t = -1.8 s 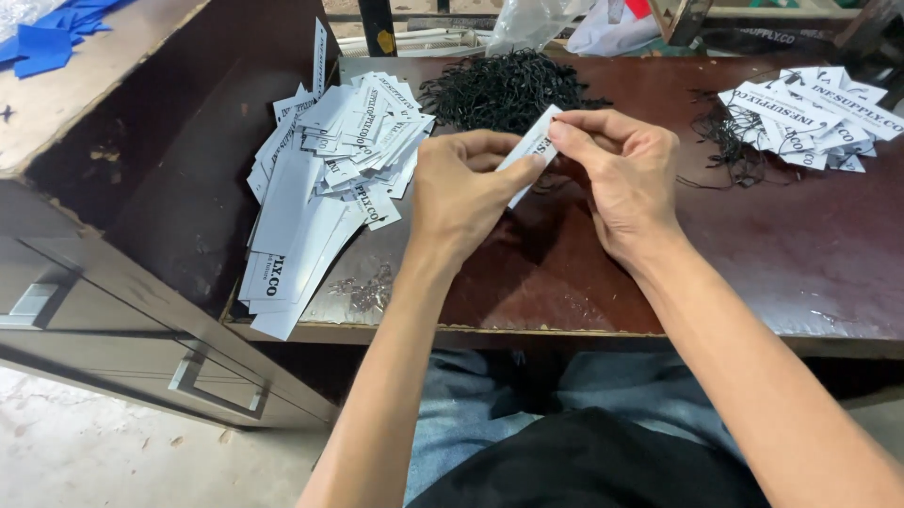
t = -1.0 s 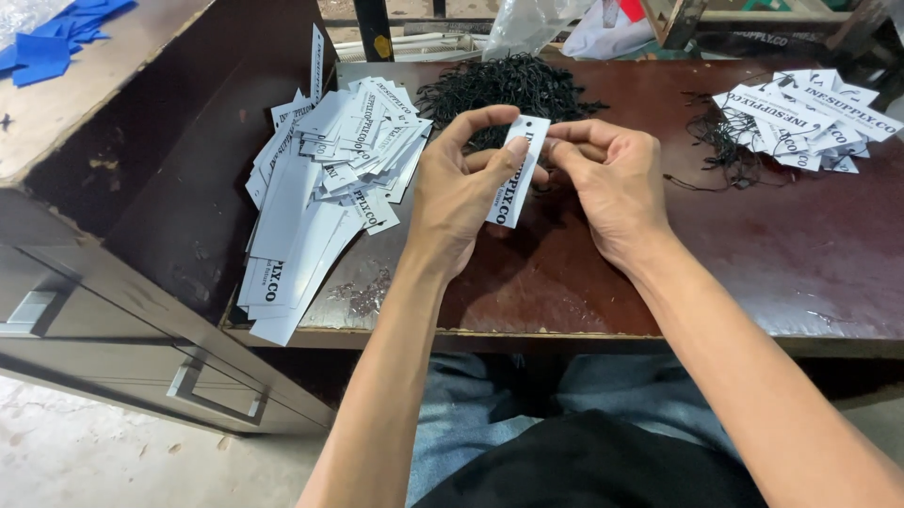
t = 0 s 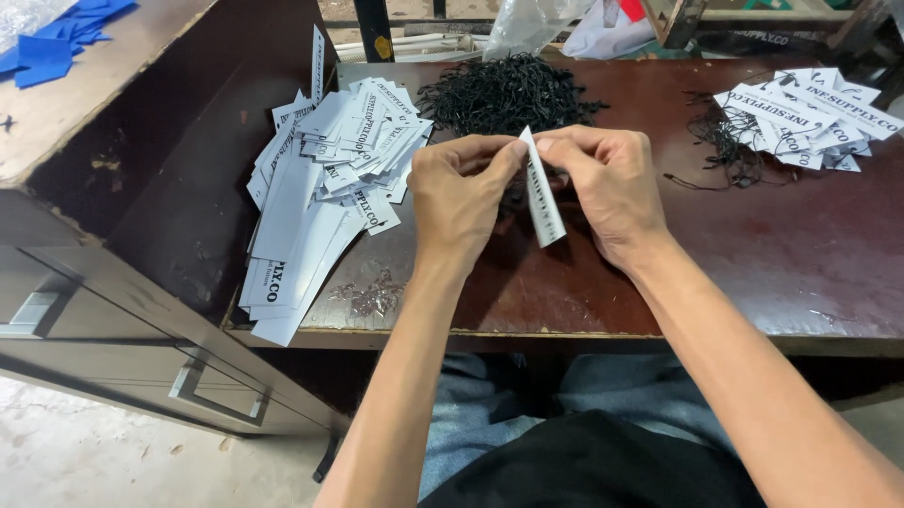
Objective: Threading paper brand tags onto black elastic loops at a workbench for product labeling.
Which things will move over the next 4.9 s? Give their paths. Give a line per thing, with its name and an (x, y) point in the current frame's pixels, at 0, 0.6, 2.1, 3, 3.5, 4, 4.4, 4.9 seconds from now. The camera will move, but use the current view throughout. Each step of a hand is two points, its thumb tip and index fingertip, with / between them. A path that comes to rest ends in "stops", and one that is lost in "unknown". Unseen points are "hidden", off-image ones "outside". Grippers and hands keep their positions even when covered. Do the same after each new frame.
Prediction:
white paper brand tag: (542, 188) (532, 175) (510, 137) (528, 106) (624, 68) (839, 83) (795, 101) (795, 101)
black elastic loop string: (530, 158) (511, 133) (473, 132) (506, 125) (620, 77) hidden hidden hidden
left hand: (522, 143)/(523, 135) (475, 131)/(483, 133) (476, 126)/(454, 113) (514, 176)/(520, 163) (507, 155)/(522, 163) (508, 159)/(526, 178) (508, 161)/(524, 191) (478, 136)/(488, 137)
right hand: (529, 143)/(517, 137) (518, 150)/(509, 146) (540, 135)/(549, 132) (562, 125)/(566, 126) (633, 118)/(636, 106) (837, 108)/(843, 102) (774, 105)/(792, 113) (559, 157)/(555, 146)

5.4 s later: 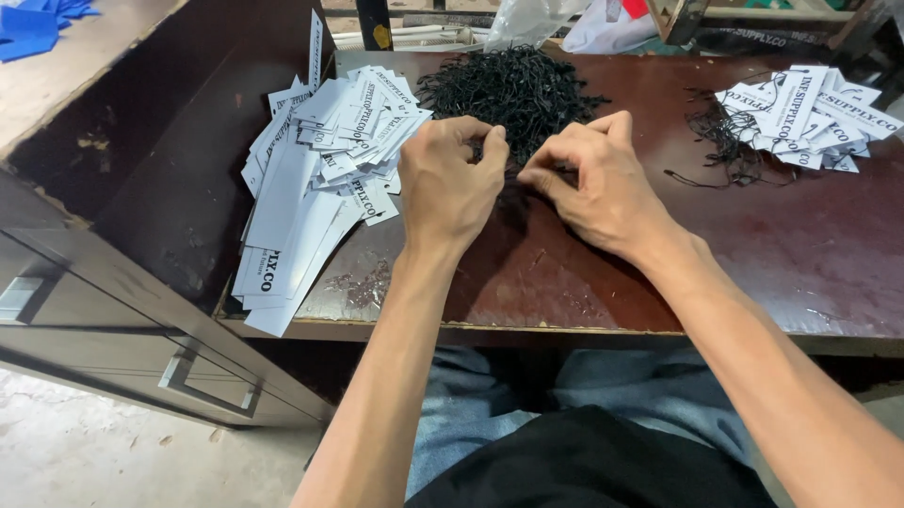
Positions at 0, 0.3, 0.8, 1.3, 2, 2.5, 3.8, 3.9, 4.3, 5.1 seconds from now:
black elastic loop string: (520, 181) (524, 147) (520, 123) (522, 163) (539, 163) (549, 152) (566, 157) (567, 156) (539, 152) (541, 162)
left hand: (491, 132)/(500, 136) (534, 165)/(527, 169) (476, 116)/(495, 114) (464, 111)/(476, 99) (532, 182)/(553, 148) (517, 158)/(544, 130) (473, 127)/(494, 144) (474, 126)/(493, 149) (532, 138)/(535, 129) (522, 157)/(538, 143)
right hand: (526, 177)/(530, 177) (518, 102)/(524, 126) (574, 58)/(565, 75) (550, 126)/(547, 139) (545, 162)/(544, 134) (549, 152)/(566, 87) (641, 104)/(626, 92) (633, 92)/(624, 93) (536, 137)/(543, 133) (548, 147)/(544, 150)

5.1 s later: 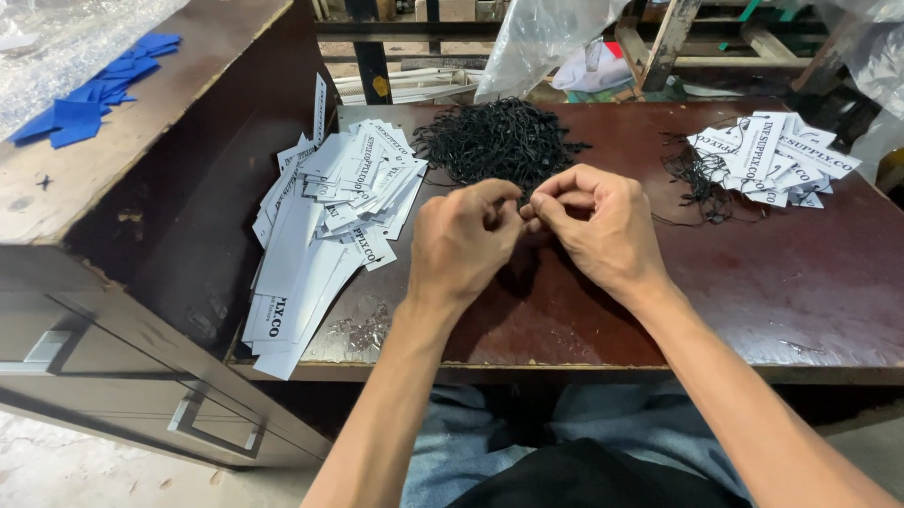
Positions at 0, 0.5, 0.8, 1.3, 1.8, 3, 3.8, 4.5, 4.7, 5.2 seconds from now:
white paper brand tag: hidden hidden hidden (327, 187) (502, 189) (488, 192) (525, 197) (520, 204) (511, 212) (497, 217)
left hand: (507, 206)/(521, 194) (330, 220)/(329, 189) (329, 233)/(332, 209) (316, 178)/(334, 154) (505, 177)/(510, 169) (513, 207)/(514, 180) (531, 193)/(520, 192) (523, 185)/(526, 183) (518, 186)/(522, 186) (504, 183)/(506, 182)
right hand: (529, 198)/(526, 200) (527, 206)/(525, 202) (531, 209)/(529, 199) (532, 208)/(523, 192) (529, 193)/(521, 194) (524, 207)/(518, 202) (532, 206)/(528, 196) (532, 193)/(526, 193) (523, 191)/(522, 193) (503, 214)/(511, 196)

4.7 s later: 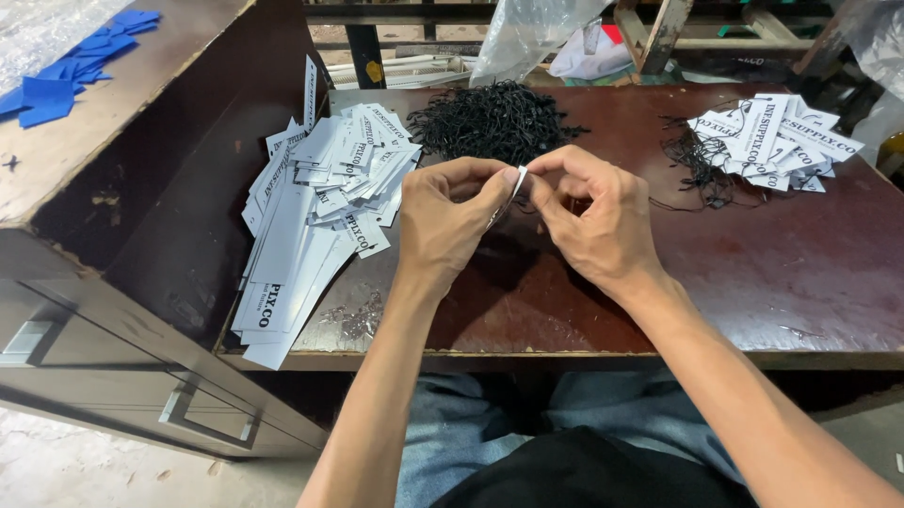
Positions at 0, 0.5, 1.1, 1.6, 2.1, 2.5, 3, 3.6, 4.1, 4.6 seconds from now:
white paper brand tag: (508, 198) (494, 203) (505, 199) (486, 172) (497, 164) (517, 149) (521, 143) (493, 155) (534, 112) (757, 67)
black elastic loop string: (524, 200) (506, 191) (488, 167) (454, 152) (455, 150) (470, 135) (488, 175) (484, 174) (520, 136) hidden
left hand: (515, 170)/(520, 171) (500, 168)/(503, 167) (492, 162)/(496, 157) (455, 148)/(458, 152) (438, 148)/(444, 149) (402, 138)/(414, 146) (464, 146)/(466, 150) (485, 155)/(479, 155) (472, 146)/(469, 141) (470, 151)/(480, 155)
right hand: (520, 176)/(519, 178) (500, 199)/(508, 181) (504, 194)/(518, 167) (515, 203)/(531, 205) (512, 194)/(525, 201) (533, 179)/(541, 178) (539, 166)/(548, 167) (521, 167)/(535, 162) (572, 147)/(569, 143) (778, 111)/(792, 120)

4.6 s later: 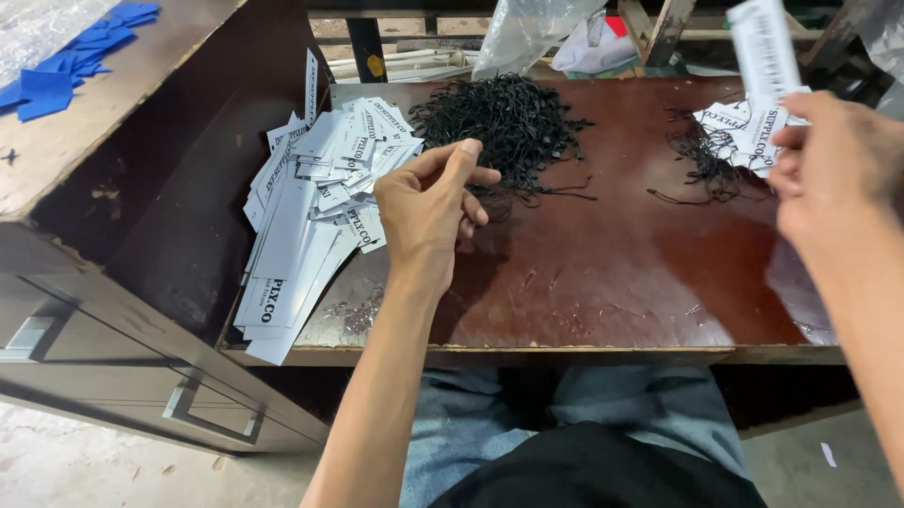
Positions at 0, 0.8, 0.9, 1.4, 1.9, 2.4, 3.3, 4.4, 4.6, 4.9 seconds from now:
white paper brand tag: (766, 56) (817, 125) stops
black elastic loop string: hidden hidden hidden (529, 189) (511, 181) (517, 190) (480, 200) (543, 192) (535, 191) (533, 191)
left hand: (473, 143)/(483, 148) (469, 141)/(489, 167) (463, 144)/(486, 148) (493, 157)/(514, 157) (510, 178)/(498, 146) (457, 153)/(444, 138) (482, 146)/(494, 151) (464, 147)/(459, 120) (476, 150)/(477, 132) (503, 155)/(497, 158)
right hand: (786, 102)/(800, 111) (629, 148)/(633, 140) (579, 148)/(585, 135) (535, 170)/(544, 178) (510, 195)/(523, 192) (574, 171)/(584, 179) (478, 203)/(514, 153) (578, 173)/(569, 165) (570, 174)/(571, 168) (559, 176)/(565, 175)

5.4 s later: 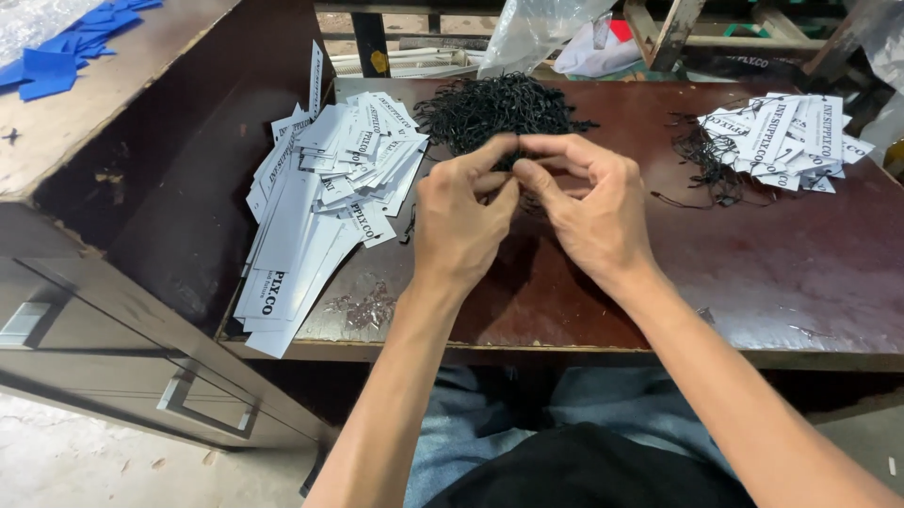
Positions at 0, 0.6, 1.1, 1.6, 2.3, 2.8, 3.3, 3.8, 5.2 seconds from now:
white paper brand tag: hidden hidden hidden hidden (293, 141) (476, 152) (526, 191) (530, 197) (533, 207)
black elastic loop string: (517, 167) (547, 188) (548, 200) (547, 201) (547, 197) (543, 195) (550, 193) (555, 196) (557, 193)
left hand: (514, 182)/(521, 140) (517, 167)/(515, 150) (326, 225)/(286, 205) (277, 191)/(281, 189) (287, 139)/(302, 134) (486, 136)/(488, 165) (537, 161)/(538, 148) (536, 170)/(531, 135) (536, 177)/(533, 154)
right hand: (514, 159)/(515, 144) (563, 145)/(554, 159) (561, 146)/(557, 154) (557, 149)/(554, 155) (557, 155)/(555, 153) (547, 164)/(554, 151) (545, 165)/(556, 150) (540, 162)/(548, 159) (550, 173)/(557, 147)

